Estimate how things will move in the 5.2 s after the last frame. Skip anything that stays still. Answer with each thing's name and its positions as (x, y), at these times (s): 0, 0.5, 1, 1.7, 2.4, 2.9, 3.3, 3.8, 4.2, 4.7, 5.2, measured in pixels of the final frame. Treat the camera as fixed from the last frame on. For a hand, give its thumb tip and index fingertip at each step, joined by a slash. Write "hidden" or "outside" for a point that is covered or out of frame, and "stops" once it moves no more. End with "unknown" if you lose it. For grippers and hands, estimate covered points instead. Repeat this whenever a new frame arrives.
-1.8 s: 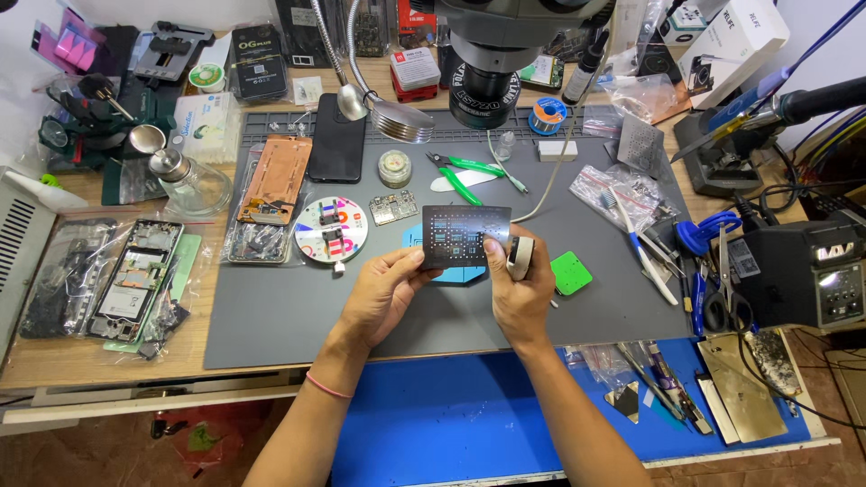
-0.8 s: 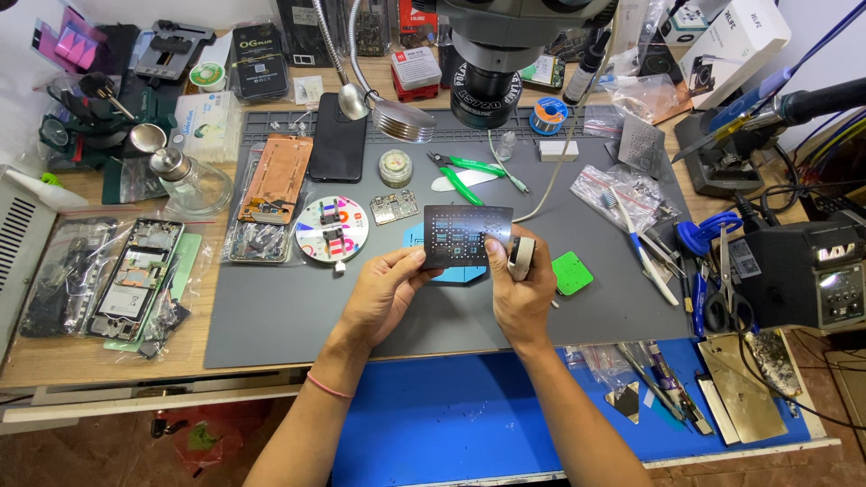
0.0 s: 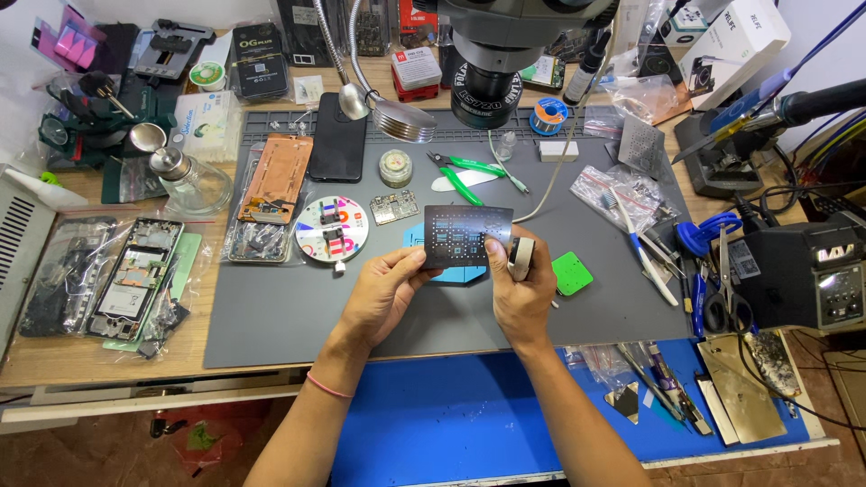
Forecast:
perforated metal stencil: (468, 237) (466, 238) (466, 239) (457, 241) (433, 235) (456, 246) (464, 256) (443, 240) (430, 237) (490, 222) (458, 239)
blue octagonal reballing pad: (451, 273) (451, 273) (451, 273) (451, 273) (451, 273) (451, 273) (451, 273) (451, 273) (451, 273) (451, 273) (428, 245)
white handheld magnifier: (521, 257) (521, 260) (520, 260) (505, 265) (491, 293) (493, 327) stops
left hand: (424, 252)/(437, 247) (424, 253)/(436, 248) (424, 253)/(437, 248) (430, 253)/(430, 245) (413, 247)/(415, 245) (435, 262)/(437, 269) (437, 266)/(431, 262) (433, 257)/(432, 254) (430, 254)/(429, 249) (441, 285)/(402, 246) (429, 258)/(423, 223)
right hand: (493, 240)/(509, 231) (491, 243)/(507, 233) (492, 241)/(505, 234) (482, 250)/(502, 239) (464, 300)/(494, 239) (442, 271)/(473, 213) (476, 264)/(497, 172) (437, 260)/(410, 206) (429, 260)/(407, 216) (484, 226)/(469, 183) (447, 245)/(438, 205)

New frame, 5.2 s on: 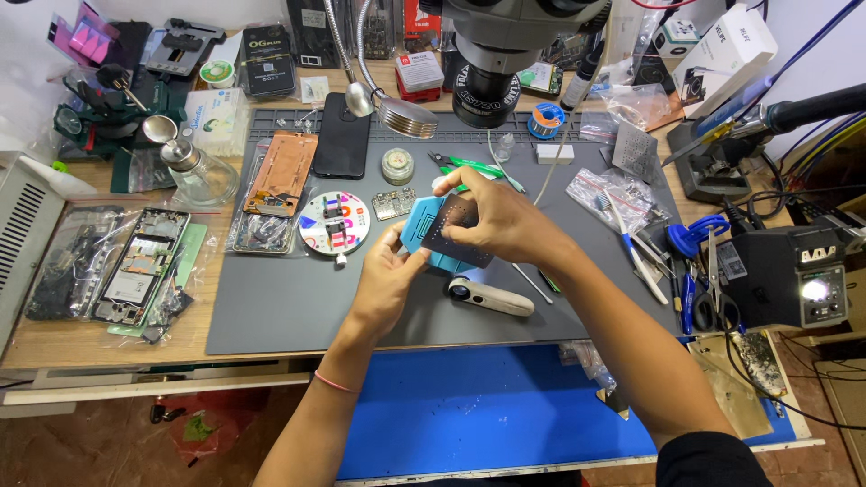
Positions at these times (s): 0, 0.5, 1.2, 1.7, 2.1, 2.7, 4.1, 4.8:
perforated metal stencil: (457, 230) (447, 230) (440, 223) (449, 217) (455, 210) (457, 210) (453, 209) (452, 223)
blue octagonal reballing pad: (430, 230) (420, 229) (410, 227) (409, 222) (414, 221) (414, 222) (411, 213) (419, 220)
left hand: (430, 250)/(424, 217) (424, 252)/(416, 215) (422, 231)/(411, 227) (423, 226)/(412, 221) (427, 221)/(423, 208) (421, 222)/(420, 203) (417, 218)/(416, 201) (421, 229)/(416, 207)
right hand: (447, 235)/(439, 197) (436, 236)/(434, 199) (432, 223)/(438, 181) (428, 224)/(480, 167) (433, 223)/(485, 162) (435, 223)/(484, 162) (440, 212)/(481, 165) (443, 205)/(456, 190)

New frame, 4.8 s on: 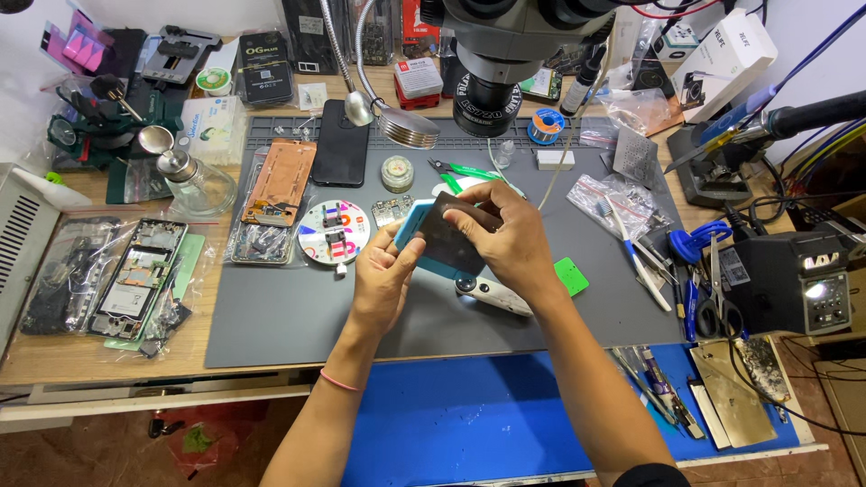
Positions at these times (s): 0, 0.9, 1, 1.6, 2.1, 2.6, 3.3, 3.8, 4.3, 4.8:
perforated metal stencil: (453, 234) (439, 248) (439, 248) (438, 251) stops
blue octagonal reballing pad: (421, 235) (412, 225) (412, 225) (408, 227) stops
left hand: (422, 240)/(416, 217) (416, 235)/(419, 224) (416, 234)/(419, 225) (416, 234)/(418, 217) (414, 230)/(417, 217) (409, 227)/(414, 226) (412, 234)/(417, 240) (424, 231)/(427, 226) stops
right hand: (444, 216)/(458, 200) (444, 221)/(462, 220) (444, 221)/(462, 220) (443, 218)/(465, 222) (440, 222)/(460, 225) (445, 217)/(455, 220) (436, 243)/(443, 212) (436, 237)/(442, 218) stops

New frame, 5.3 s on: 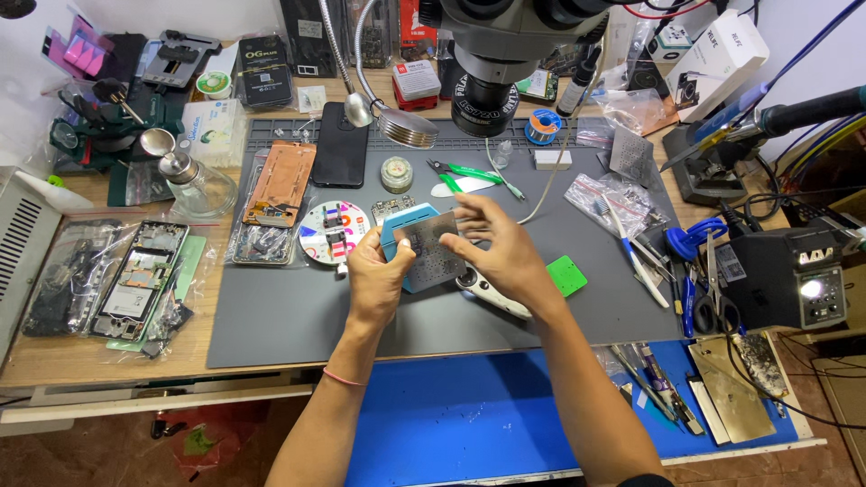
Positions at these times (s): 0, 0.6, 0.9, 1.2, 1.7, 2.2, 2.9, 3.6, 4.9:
white handheld magnifier: (494, 295) (459, 263) (439, 258) (438, 257) (438, 257) (433, 257) (431, 257) (482, 225) (499, 225)
left hand: (415, 238)/(411, 237) (410, 236)/(406, 229) (410, 236)/(406, 225) (409, 234)/(405, 220) (409, 235)/(405, 220) (410, 233)/(407, 215) (411, 235)/(407, 219) (418, 237)/(419, 230) (417, 239)/(420, 223)
right hand: (444, 242)/(461, 197) (452, 282)/(468, 255) (428, 273)/(448, 253) (427, 274)/(445, 251) (429, 271)/(444, 250) (428, 270)/(442, 248) (430, 270)/(444, 248) (445, 222)/(456, 217) (473, 219)/(493, 215)

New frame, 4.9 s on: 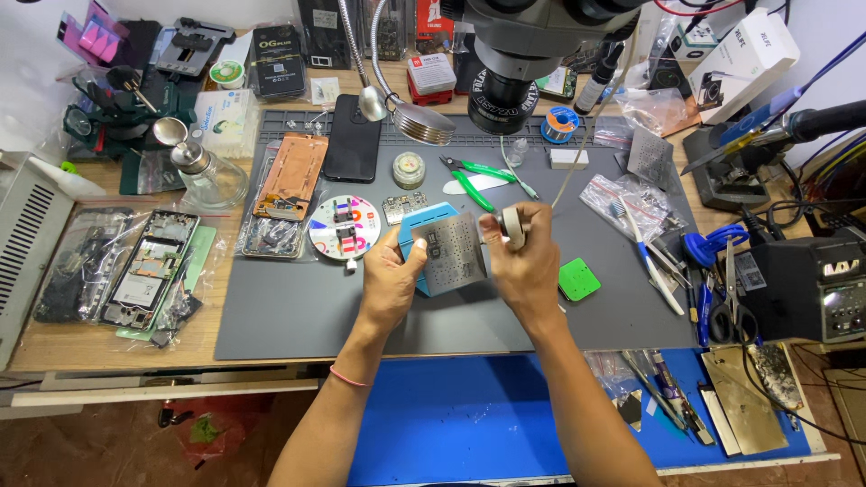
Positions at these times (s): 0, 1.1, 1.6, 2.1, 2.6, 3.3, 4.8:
white handheld magnifier: (514, 229) (450, 257) (492, 242) (476, 234) (480, 233) (485, 232) (448, 260)
right hand: (484, 219)/(505, 216) (439, 266)/(452, 235) (456, 244)/(493, 220) (445, 240)/(471, 224) (449, 242)/(474, 224) (472, 244)/(489, 215) (438, 273)/(452, 238)

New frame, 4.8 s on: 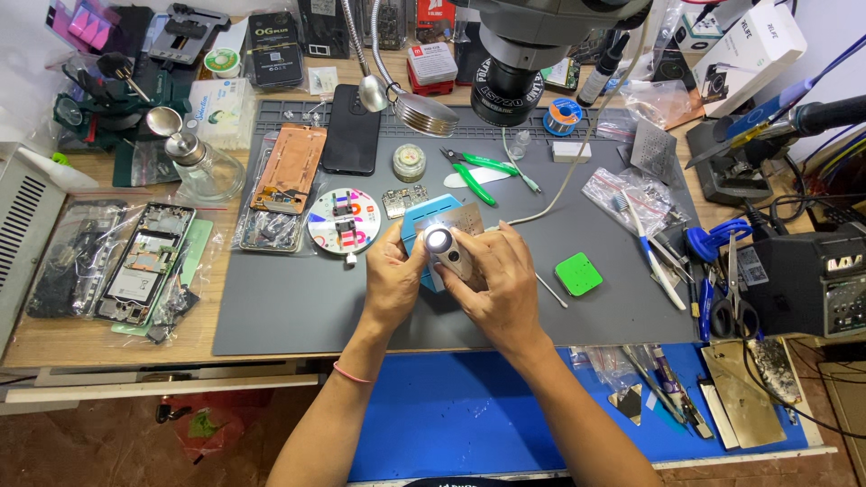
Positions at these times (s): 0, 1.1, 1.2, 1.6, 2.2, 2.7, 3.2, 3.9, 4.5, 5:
perforated metal stencil: (452, 238) (458, 263) (459, 264) (455, 264) (458, 261) (456, 249) (456, 248) (445, 243) (468, 266) (456, 239)
blue octagonal reballing pad: (418, 226) (428, 231) (429, 231) (427, 231) (429, 230) (425, 231) (424, 230) (410, 229) (436, 275) (440, 265)
white handheld magnifier: (451, 254) (497, 223) (498, 223) (495, 227) (496, 226) (464, 260) (457, 258) (504, 243) (492, 231) (507, 237)
left hand: (430, 227)/(431, 208) (441, 237)/(444, 217) (439, 240)/(443, 221) (437, 233)/(444, 224) (445, 241)/(447, 221) (434, 236)/(434, 215) (433, 235)/(433, 211) (419, 228)/(415, 203) (458, 268)/(453, 249) (435, 249)/(432, 236)
right hand: (440, 268)/(455, 232) (455, 236)/(473, 218) (455, 236)/(472, 219) (454, 231)/(472, 220) (457, 228)/(476, 218) (448, 269)/(469, 233) (443, 268)/(461, 235) (471, 246)/(501, 225) (469, 261)/(484, 240) (467, 248)/(488, 241)

